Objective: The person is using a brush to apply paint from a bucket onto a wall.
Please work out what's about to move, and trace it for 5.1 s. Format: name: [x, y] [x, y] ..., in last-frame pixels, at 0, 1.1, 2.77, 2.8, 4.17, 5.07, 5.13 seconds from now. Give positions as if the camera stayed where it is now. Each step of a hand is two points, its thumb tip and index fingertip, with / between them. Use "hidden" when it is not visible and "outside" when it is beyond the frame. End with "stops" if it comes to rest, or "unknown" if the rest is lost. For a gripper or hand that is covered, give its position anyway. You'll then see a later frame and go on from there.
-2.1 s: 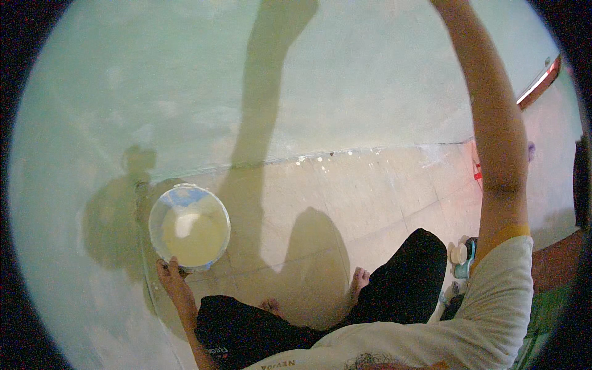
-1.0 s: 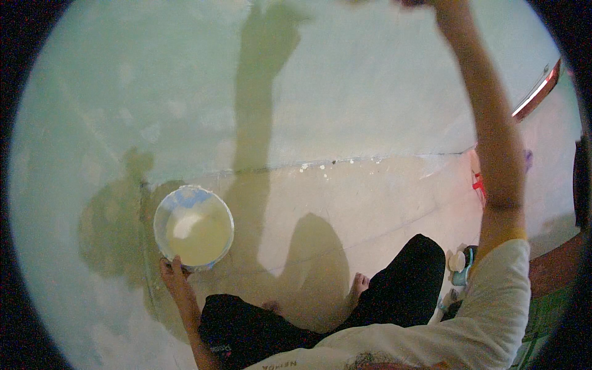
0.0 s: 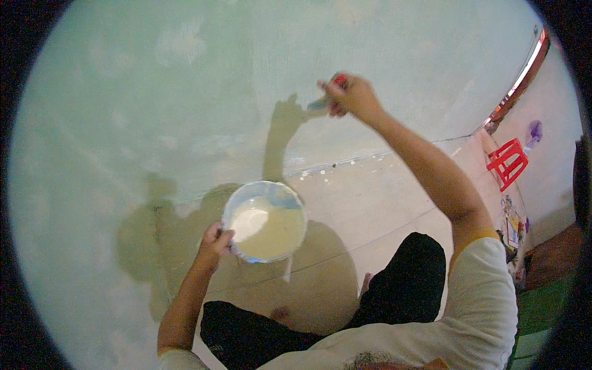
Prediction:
round plastic paint bucket: [264, 222] [309, 222] [307, 226] [309, 227] [314, 211] [419, 110] [450, 108]
blue paintbrush with red-tipped handle: [324, 100] [365, 44] [433, 0] [433, 2] [389, 113] [465, 47] [492, 48]
left hand: [234, 232]/[232, 231] [277, 222]/[276, 222] [276, 224]/[273, 225] [275, 224]/[273, 225] [284, 213]/[280, 213] [389, 139]/[362, 159] [430, 121]/[404, 146]
right hand: [326, 77]/[334, 89] [365, 23]/[372, 34] outside/[442, 2] outside [422, 119]/[408, 112] [501, 67]/[484, 70] [518, 63]/[502, 68]

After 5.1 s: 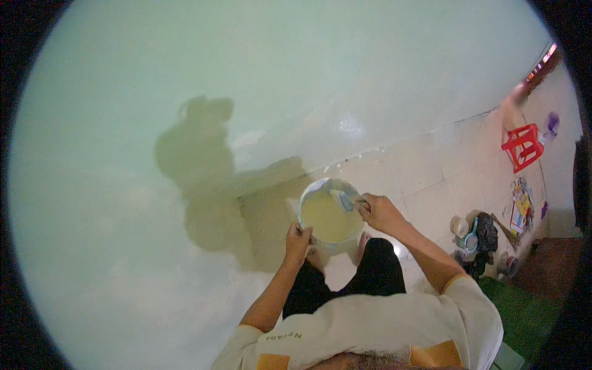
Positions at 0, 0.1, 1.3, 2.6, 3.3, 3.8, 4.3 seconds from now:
round plastic paint bucket: [331, 212] [331, 222] [334, 251] [306, 253] [289, 273] [278, 278] [271, 275]
blue paintbrush with red-tipped handle: [345, 201] [346, 212] [337, 225] [346, 220] [389, 154] [300, 183] [381, 150]
left hand: [309, 232]/[304, 235] [309, 237]/[304, 241] [304, 264]/[293, 267] [283, 276]/[280, 274] [271, 301]/[266, 299] [259, 304]/[255, 300] [251, 300]/[247, 298]
right hand: [360, 210]/[359, 203] [360, 216]/[361, 209] [340, 220]/[350, 223] [364, 239]/[361, 231] [393, 167]/[392, 162] [305, 197]/[307, 188] [383, 163]/[383, 158]

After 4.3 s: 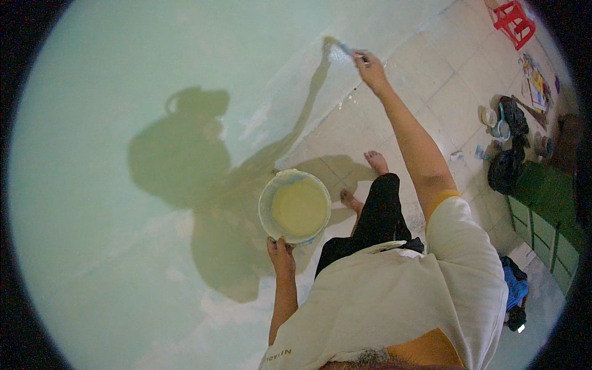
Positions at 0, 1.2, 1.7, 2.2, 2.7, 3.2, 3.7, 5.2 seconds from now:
blue paintbrush with red-tipped handle: [343, 48] [330, 65] [281, 93] [334, 36] [287, 77] [315, 42] [291, 45] [308, 196]
right hand: [351, 59]/[351, 55] [332, 78]/[335, 74] [295, 98]/[292, 92] [335, 51]/[343, 42] [302, 81]/[298, 75] [319, 51]/[333, 41] [313, 49]/[310, 48] [314, 193]/[314, 187]

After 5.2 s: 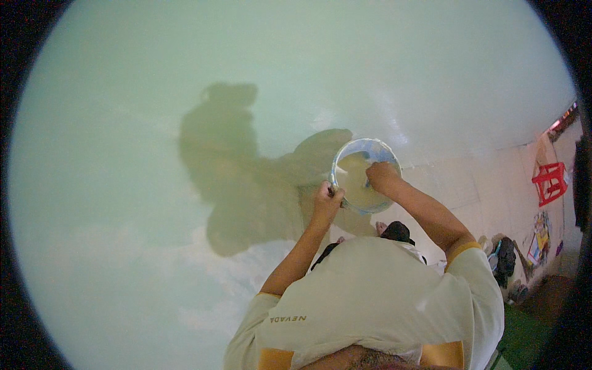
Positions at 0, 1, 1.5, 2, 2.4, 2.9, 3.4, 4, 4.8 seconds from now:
round plastic paint bucket: [365, 176] [357, 167] [351, 169] [346, 171] stops
blue paintbrush with red-tipped handle: [368, 181] [393, 130] [466, 89] [379, 94] [439, 92] [387, 93] [473, 70] [389, 56] [443, 104]
left hand: [341, 190]/[336, 192] [332, 184]/[330, 181] [327, 189]/[323, 188] stops
right hand: [375, 181]/[375, 178] [406, 145]/[403, 143] [469, 101]/[468, 100] [388, 109]/[389, 103] [444, 104]/[444, 102] [394, 108]/[397, 102] [479, 80]/[477, 81] [400, 70]/[400, 67] [446, 111]/[448, 108]

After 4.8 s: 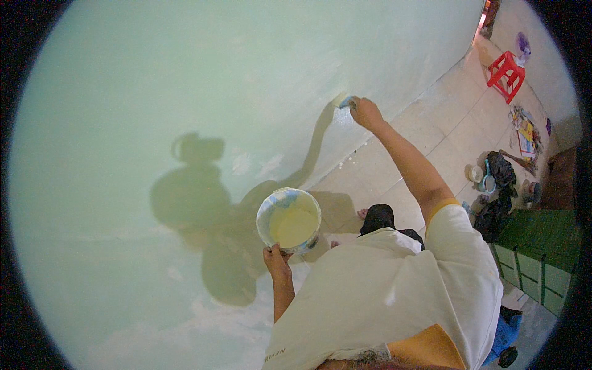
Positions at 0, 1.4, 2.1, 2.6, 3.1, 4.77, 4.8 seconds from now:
round plastic paint bucket: [289, 221] [289, 223] [287, 223] [288, 223] [286, 230] [283, 233] [282, 234]
blue paintbrush with red-tipped handle: [346, 101] [338, 38] [341, 112] [306, 56] [332, 128] [271, 85] [275, 91]
left hand: [277, 244]/[276, 244] [274, 249]/[272, 249] [274, 246]/[272, 248] [276, 246]/[274, 249] [275, 251]/[273, 253] [272, 256]/[272, 256] [272, 256]/[271, 256]
right hand: [353, 106]/[354, 102] [351, 50]/[352, 44] [344, 118]/[351, 121] [325, 73]/[325, 75] [334, 132]/[339, 139] [288, 103]/[288, 110] [291, 109]/[291, 115]

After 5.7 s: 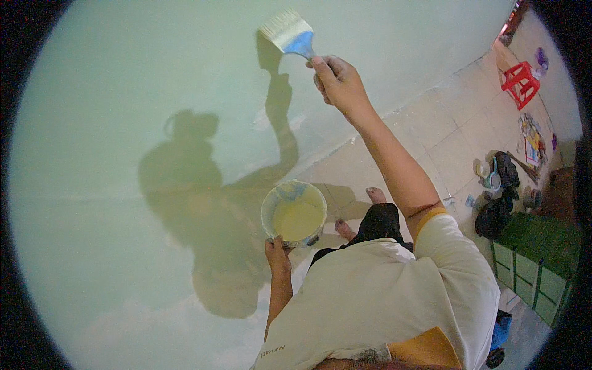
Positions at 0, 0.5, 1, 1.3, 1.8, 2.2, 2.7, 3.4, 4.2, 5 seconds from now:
round plastic paint bucket: [294, 213] [290, 216] [293, 216] [303, 213] [318, 202] [313, 202] [302, 206] [302, 206] [300, 205] [306, 206]
blue paintbrush with red-tipped handle: [296, 41] [345, 122] [376, 89] [364, 111] [336, 56] outside [354, 77] outside [308, 59] [320, 183]
left hand: [279, 236]/[278, 237] [275, 239]/[272, 240] [279, 239]/[277, 240] [292, 238]/[289, 238] [304, 225]/[302, 226] [298, 223]/[296, 222] [291, 224]/[289, 225] [289, 225]/[288, 225] [289, 224]/[286, 224] [288, 220]/[286, 218]
right hand: [316, 62]/[312, 72] [349, 130]/[350, 135] [382, 97]/[383, 101] [366, 111]/[367, 122] [343, 62]/[341, 74] outside [365, 81]/[361, 92] outside/[323, 2] [330, 81]/[325, 88] [337, 191]/[335, 191]

